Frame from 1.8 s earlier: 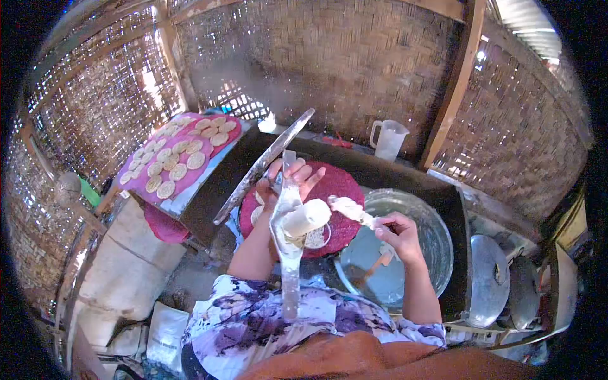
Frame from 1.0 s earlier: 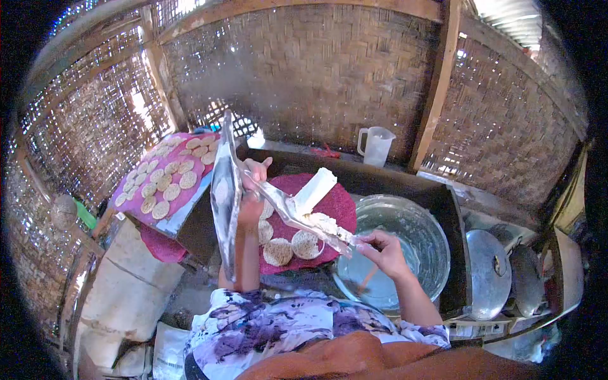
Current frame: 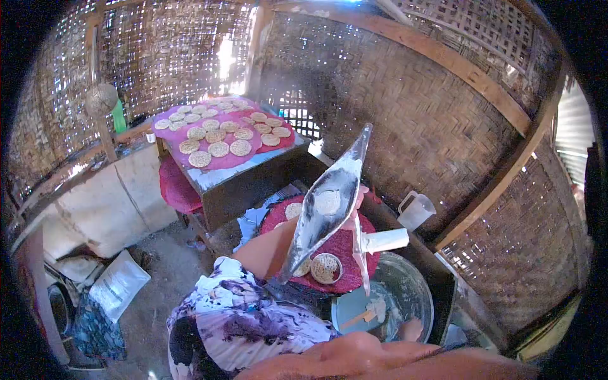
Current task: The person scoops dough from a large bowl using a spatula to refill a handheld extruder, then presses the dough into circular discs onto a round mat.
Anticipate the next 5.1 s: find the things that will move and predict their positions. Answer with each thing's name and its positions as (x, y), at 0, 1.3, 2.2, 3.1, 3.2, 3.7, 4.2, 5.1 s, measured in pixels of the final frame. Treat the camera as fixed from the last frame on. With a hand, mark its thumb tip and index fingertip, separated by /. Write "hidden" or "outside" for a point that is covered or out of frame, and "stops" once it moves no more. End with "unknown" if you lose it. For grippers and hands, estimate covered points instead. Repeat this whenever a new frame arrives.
metal extruder barrel with handles: (328, 203) (344, 231) (341, 250) (328, 249) (330, 249) (358, 232) (271, 229) (259, 224)
extruder plunger with white piston: (366, 244) (366, 224) (366, 242) (347, 246) (350, 247) (379, 227) (252, 210) (240, 209)
white ring mold: (326, 269) (326, 269) (326, 269) (326, 269) (326, 269) (326, 269) (328, 269) (320, 240)
left hand: (346, 193)/(361, 189) (348, 253)/(353, 233) (331, 178)/(343, 191) (322, 180)/(325, 198) (322, 180)/(326, 197) (344, 239)/(357, 220) (275, 223)/(280, 212) (263, 213)/(264, 200)
right hand: (401, 322)/(412, 317) (342, 264)/(369, 223) (380, 264)/(365, 274) (356, 274)/(350, 284) (357, 274)/(352, 281) (378, 260)/(378, 248) (346, 266)/(350, 270) (336, 237)/(340, 241)

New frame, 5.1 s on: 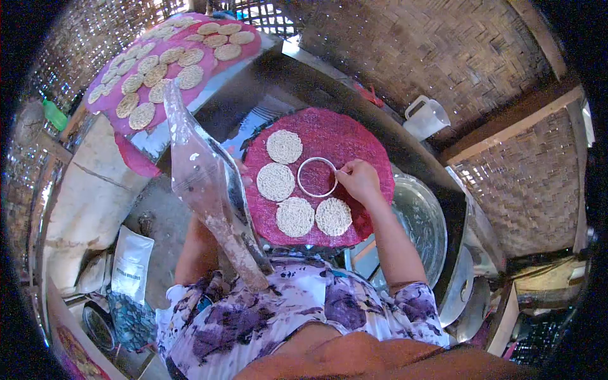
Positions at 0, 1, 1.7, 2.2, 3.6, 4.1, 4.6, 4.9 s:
metal extruder barrel with handles: (233, 190) (308, 158) (327, 178) (312, 164) (345, 155) (226, 175) (203, 185) (208, 185)
extruder plunger with white piston: (201, 179) (342, 153) (351, 167) (333, 154) (362, 143) (203, 165) (181, 177) (187, 180)
white ring mold: (317, 178) (306, 189) (306, 189) (306, 189) (306, 189) (316, 183) (359, 185) (382, 209)
left hand: (233, 175)/(230, 150) (303, 171)/(309, 132) (278, 87)/(312, 89) (258, 74)/(292, 76) (315, 120)/(332, 119) (221, 163)/(224, 152) (195, 167)/(204, 162) (183, 163)/(204, 162)
right hand: (338, 174)/(344, 176) (364, 187)/(321, 190) (375, 180)/(358, 206) (357, 168)/(350, 193) (384, 179)/(377, 169) (336, 178)/(341, 181) (371, 181)/(376, 181) (385, 201)/(388, 204)

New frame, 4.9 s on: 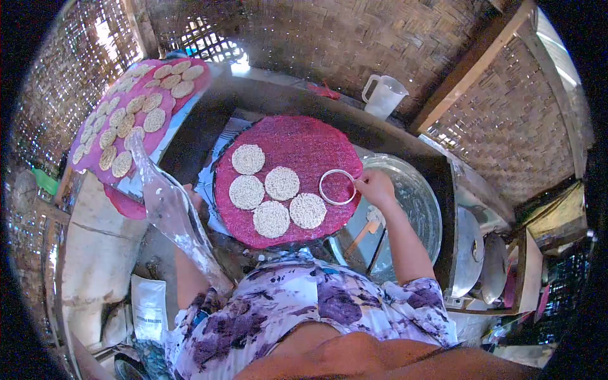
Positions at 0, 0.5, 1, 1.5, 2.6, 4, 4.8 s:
metal extruder barrel with handles: (188, 209) (178, 213) (180, 227) (194, 235) (247, 246) (405, 231) (353, 213)
extruder plunger with white piston: (169, 209) (162, 211) (163, 226) (173, 225) (231, 223) (431, 230) (409, 213)
spatula with orange handle: (371, 226) (371, 226) (371, 226) (370, 224) (376, 236) (436, 285) (384, 239)
white ring mold: (337, 187) (314, 217) stops
left hand: (163, 195)/(180, 190) (159, 197)/(183, 189) (160, 207)/(170, 192) (200, 215)/(194, 206) (255, 215)/(247, 212) (402, 228)/(398, 221) (383, 220)/(381, 201)
right hand: (354, 183)/(361, 185) (358, 166)/(362, 164) (349, 204)/(346, 201) (356, 231)/(367, 227) (374, 245)/(374, 247) (427, 234)/(449, 219) (381, 225)/(388, 209)

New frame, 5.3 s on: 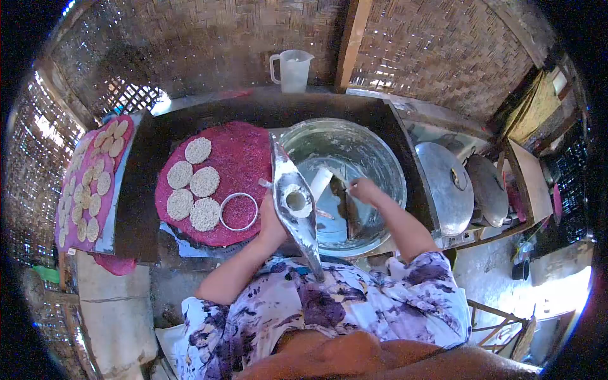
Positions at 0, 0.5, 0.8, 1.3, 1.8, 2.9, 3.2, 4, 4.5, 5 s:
metal extruder barrel with handles: (295, 200) (299, 199) (297, 200) (218, 205) (154, 244) (141, 254) (142, 254) (102, 299) (107, 271) (175, 226)
extruder plunger with white piston: (316, 190) (312, 178) (308, 170) (255, 166) (201, 191) (185, 203) (190, 203) (154, 265) (150, 267) (201, 254)
spatula with orange handle: (344, 184) (332, 189) (335, 173) (327, 182) (318, 175) (332, 156) (321, 157) (321, 161) (294, 144) (197, 216)
left hand: (306, 204)/(292, 187) (303, 197)/(298, 188) (300, 196)/(296, 187) (240, 179)/(218, 164) (179, 215)/(165, 214) (165, 226)/(152, 231) (167, 225)/(149, 225) (117, 300)/(115, 285) (114, 282)/(112, 261) (168, 211)/(173, 193)
right hand: (347, 194)/(350, 188) (336, 201)/(338, 200) (337, 185)/(339, 182) (334, 194)/(334, 192) (326, 186)/(326, 186) (335, 178)/(339, 172) (328, 172)/(329, 171) (320, 173)/(322, 171) (319, 181)/(309, 156) (261, 221)/(219, 219)

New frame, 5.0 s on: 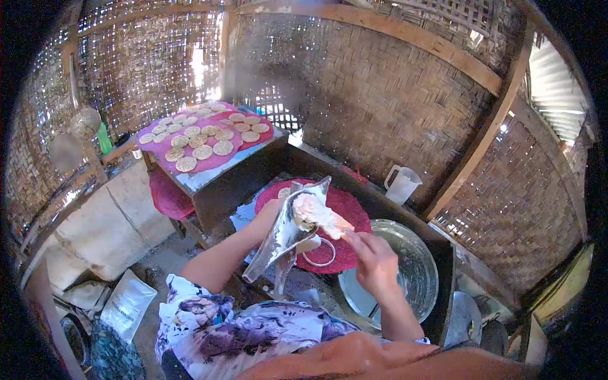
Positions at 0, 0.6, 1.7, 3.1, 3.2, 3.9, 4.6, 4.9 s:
metal extruder barrel with handles: (293, 220) (301, 219) (323, 225) (303, 208) (311, 215) (323, 217) (316, 225) (315, 222)
extruder plunger with white piston: (293, 251) (303, 256) (325, 260) (316, 248) (321, 254) (327, 258) (323, 267) (324, 269)
spatula with orange handle: (334, 223) (369, 235) (382, 221) (357, 248) (363, 240) (373, 232) (339, 234) (333, 240)
left hand: (300, 208)/(309, 202) (312, 217)/(321, 207) (326, 207)/(341, 210) (318, 226)/(322, 192) (324, 237)/(330, 198) (332, 239)/(339, 205) (329, 240)/(340, 217) (321, 229)/(334, 210)
right hand: (363, 254)/(349, 233) (371, 258)/(365, 256) (376, 253)/(369, 240) (359, 273)/(366, 255) (359, 266)/(367, 248) (370, 258)/(361, 254) (346, 259)/(352, 241) (342, 267)/(346, 250)

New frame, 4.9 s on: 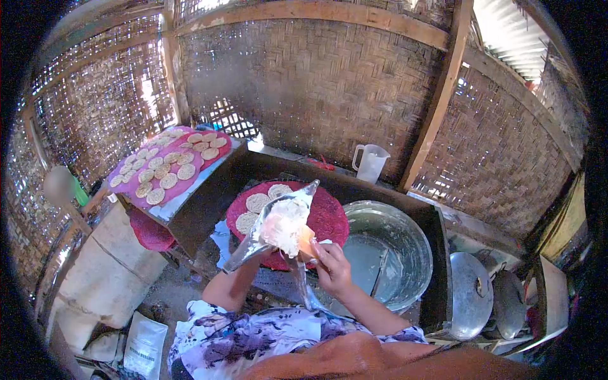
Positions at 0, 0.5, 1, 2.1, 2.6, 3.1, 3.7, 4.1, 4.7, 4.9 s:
metal extruder barrel with handles: (277, 223) (262, 213) (266, 214) (299, 215) (310, 223) (326, 225) (352, 248) (337, 224) (342, 214) (369, 228)
extruder plunger with white piston: (297, 266) (287, 249) (298, 252) (315, 249) (313, 263) (319, 278) (329, 267) (335, 260) (353, 246) (364, 269)
dough-covered wooden stick: (379, 271) (379, 271) (391, 261) (353, 210) (350, 245) (351, 277) (441, 268) (441, 263) (428, 257) (448, 232)
spatula with orange handle: (299, 237) (385, 214) (356, 269) stops
left hand: (284, 228)/(294, 207) (286, 237)/(287, 203) (284, 227)/(280, 193) (317, 234)/(317, 197) (315, 212)/(325, 208) (332, 215)/(341, 212) (361, 253)/(359, 236) (350, 226)/(353, 215) (350, 203)/(361, 201) (370, 215)/(373, 209)
right hand: (316, 260)/(313, 243) (380, 242)/(380, 231) (372, 280)/(377, 276) (360, 246)/(362, 237) (368, 263)/(368, 256) (361, 288)/(359, 279) (419, 254)/(421, 236) (440, 253)/(442, 245) (404, 264)/(408, 259) (413, 241)/(419, 237)

